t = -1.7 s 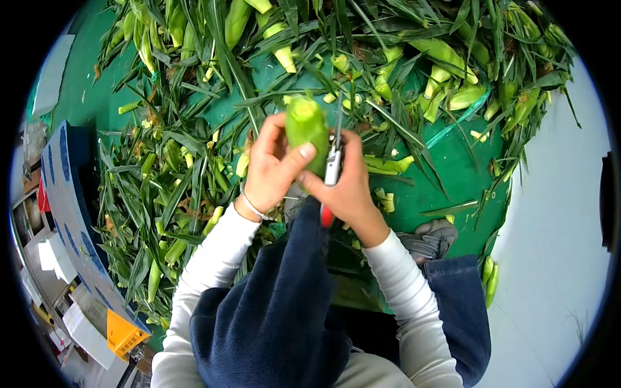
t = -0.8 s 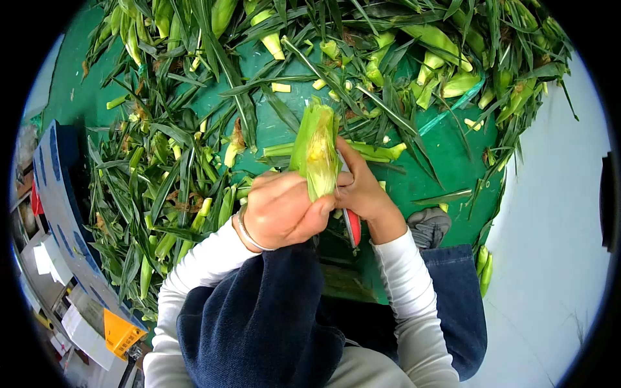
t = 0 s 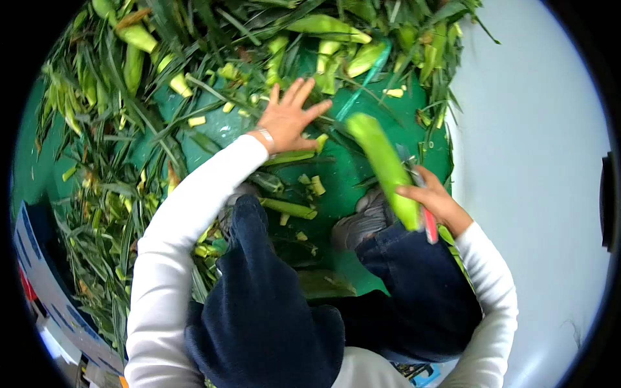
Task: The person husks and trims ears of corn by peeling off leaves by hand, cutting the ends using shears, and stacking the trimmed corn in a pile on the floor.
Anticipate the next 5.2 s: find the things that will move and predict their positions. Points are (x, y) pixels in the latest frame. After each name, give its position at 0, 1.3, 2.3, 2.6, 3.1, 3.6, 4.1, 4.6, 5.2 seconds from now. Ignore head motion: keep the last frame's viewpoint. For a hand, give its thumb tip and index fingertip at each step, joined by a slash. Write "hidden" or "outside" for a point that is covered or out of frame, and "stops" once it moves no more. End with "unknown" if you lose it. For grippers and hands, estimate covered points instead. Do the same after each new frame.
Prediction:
red-handled shears: (421, 194) (431, 269) (292, 168) (289, 183) (274, 165) (310, 154) (249, 167) (254, 158) (270, 182)
green ear of corn: (385, 170) (445, 255) hidden hidden hidden hidden hidden hidden hidden
green ear of corn: hidden hidden (234, 152) (232, 164) (225, 137) (196, 160) (206, 153) (224, 140) (238, 156)
long strip of corn husk: hidden hidden hidden hidden hidden (268, 134) (245, 120) (217, 105) (217, 105)
left hand: (311, 142)/(322, 100) (126, 164)/(124, 162) (221, 176)/(227, 135) (216, 186)/(220, 147) (206, 157)/(196, 131) (160, 135)/(195, 130) (213, 157)/(200, 162) (192, 134)/(208, 130) (234, 157)/(242, 170)
right hand: (399, 190)/(410, 170) (446, 261)/(439, 255) (283, 180)/(283, 165) (276, 186)/(276, 179) (262, 184)/(265, 150) (293, 163)/(296, 141) (244, 177)/(237, 148) (230, 180)/(250, 134) (240, 192)/(252, 156)

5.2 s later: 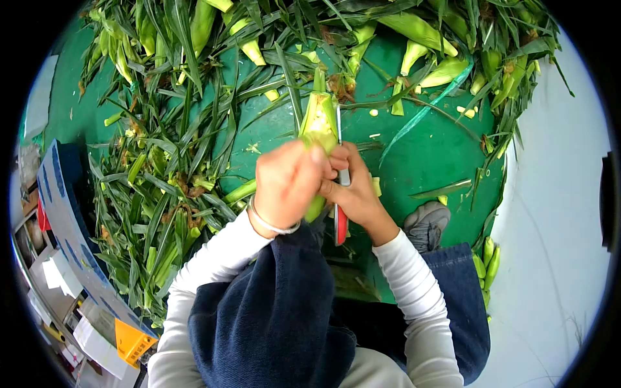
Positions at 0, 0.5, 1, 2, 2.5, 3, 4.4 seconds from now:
red-handled shears: (343, 179) (351, 217) (372, 227) (353, 175) (350, 185) (348, 205) (487, 252)
green ear of corn: (318, 145) (332, 154) (338, 174) (307, 150) (298, 141) (294, 171) (474, 233)
left hand: (320, 148)/(324, 163) (339, 216)/(322, 215) (306, 110)/(314, 137) (306, 128)/(316, 119) (313, 136)/(312, 127) (313, 169)/(318, 159) outside
right hand: (311, 183)/(328, 146) (321, 193)/(335, 148) (337, 209)/(319, 154) (319, 184)/(335, 146) (343, 195)/(341, 144) (346, 207)/(336, 160) (477, 260)/(490, 238)

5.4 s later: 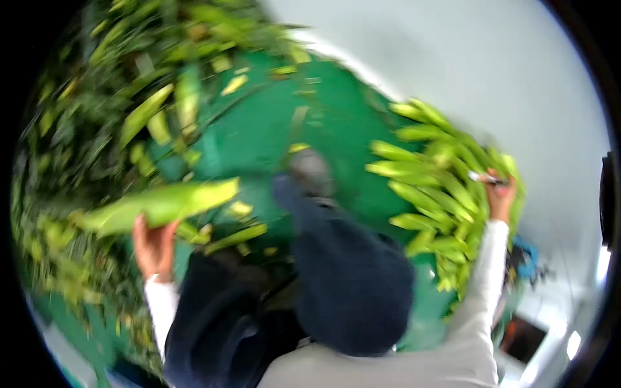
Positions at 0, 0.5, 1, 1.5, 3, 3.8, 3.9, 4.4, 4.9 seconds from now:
red-handled shears: (488, 179) (211, 174) (216, 204) (193, 203) (204, 196) (483, 164) (459, 152) (247, 170) (208, 175)
green ear of corn: (160, 206) (117, 214) (114, 236) (149, 234) (156, 202) (512, 155) (517, 156) hidden hidden
green ear of corn: hidden hidden hidden hidden hidden (155, 122) (181, 136) (120, 175) (122, 198)
left hand: (137, 220)/(144, 203) (119, 222)/(116, 212) (123, 234)/(123, 221) (167, 231)/(168, 217) (145, 180)/(164, 172) (131, 133)/(139, 132) (155, 138)/(165, 135) (97, 197)/(93, 155) (109, 208)/(112, 192)
right hand: (502, 171)/(492, 168) (208, 191)/(198, 174) (204, 211)/(201, 202) (195, 213)/(178, 192) (190, 211)/(197, 188) (500, 154)/(495, 155) (475, 137)/(469, 137) (244, 188)/(236, 156) (196, 188)/(189, 168)

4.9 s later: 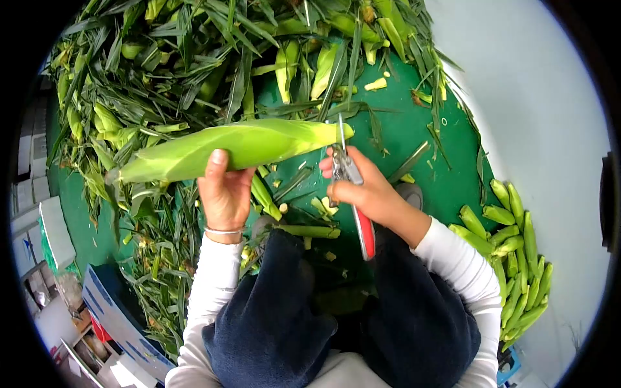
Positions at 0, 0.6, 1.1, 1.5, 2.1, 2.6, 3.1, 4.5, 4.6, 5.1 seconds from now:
red-handled shears: (349, 179) (330, 187) (333, 178) (309, 192) (325, 209) (328, 202) (336, 189) (525, 270) (515, 252) (460, 187)
green ear of corn: (233, 148) (249, 171) (256, 191) (263, 187) (260, 175) (279, 176) (301, 196) (548, 266) (551, 259) hidden
left hand: (212, 153)/(221, 133) (251, 174)/(263, 162) (265, 189)/(268, 165) (267, 184)/(274, 156) (249, 168)/(268, 146) (278, 169)/(278, 149) (276, 178)/(314, 179) (301, 51)/(289, 49) (309, 60)/(300, 59) (329, 176)/(319, 153)
right hand: (333, 188)/(327, 158) (321, 199)/(317, 157) (323, 187)/(323, 163) (308, 198)/(305, 160) (325, 215)/(320, 176) (323, 207)/(322, 172) (331, 200)/(333, 170) (541, 270)/(536, 266) (531, 248)/(527, 244) (446, 195)/(449, 174)

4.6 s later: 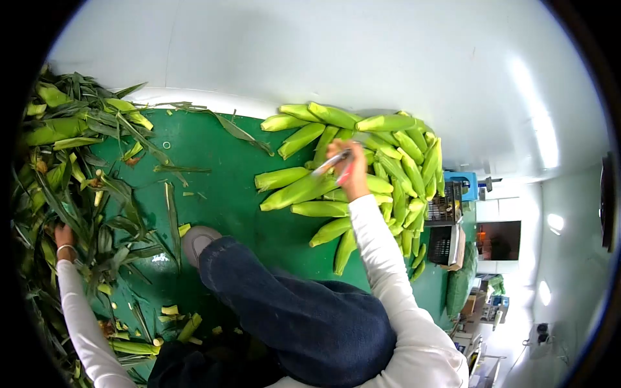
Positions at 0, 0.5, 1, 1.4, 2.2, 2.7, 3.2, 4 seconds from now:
red-handled shears: (337, 163) (177, 239) (123, 365) (142, 346) (136, 351) (132, 367) (144, 372) (138, 383)
green ear of corn: hidden (119, 316) (93, 385) outside outside (129, 384) (131, 381) outside
left hand: (66, 218)/(64, 221) (126, 334)/(114, 315) outside/(82, 373) unknown
right hand: (350, 142)/(343, 141) (173, 264)/(163, 236) (136, 377)/(110, 358) (148, 359)/(133, 342) (137, 361)/(129, 351) (138, 370)/(111, 358) (147, 375)/(126, 363) (143, 385)/(117, 376)

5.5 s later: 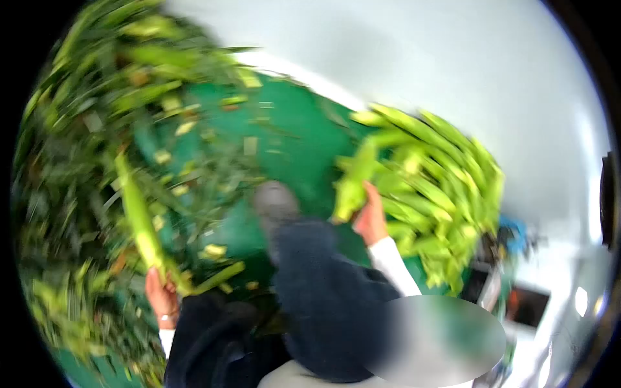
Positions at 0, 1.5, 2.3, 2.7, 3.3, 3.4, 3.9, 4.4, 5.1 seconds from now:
red-handled shears: hidden (201, 256) (190, 238) (176, 258) (168, 214) (174, 227) (280, 186) (363, 159) (182, 248)
green ear of corn: (139, 215) (107, 273) (128, 277) (151, 273) (178, 279) (167, 273) (336, 159) hidden hidden
leafy ear of corn with brown silk: (93, 285) (93, 285) (93, 285) (93, 285) (93, 285) (93, 285) (91, 287) (88, 279) (157, 267)
left hand: (150, 267)/(157, 264) (101, 288)/(96, 266) (105, 278)/(118, 260) (154, 265)/(153, 264) (144, 252)/(172, 247) (132, 253)/(154, 242) (86, 290)/(90, 289) (92, 276)/(90, 279) (142, 304)/(151, 301)
right hand: (367, 183)/(358, 178) (202, 271)/(191, 255) (188, 254)/(177, 240) (179, 260)/(160, 245) (163, 236)/(165, 218) (165, 248)/(163, 226) (333, 150)/(327, 151) (377, 134)/(365, 134) (185, 257)/(162, 231)

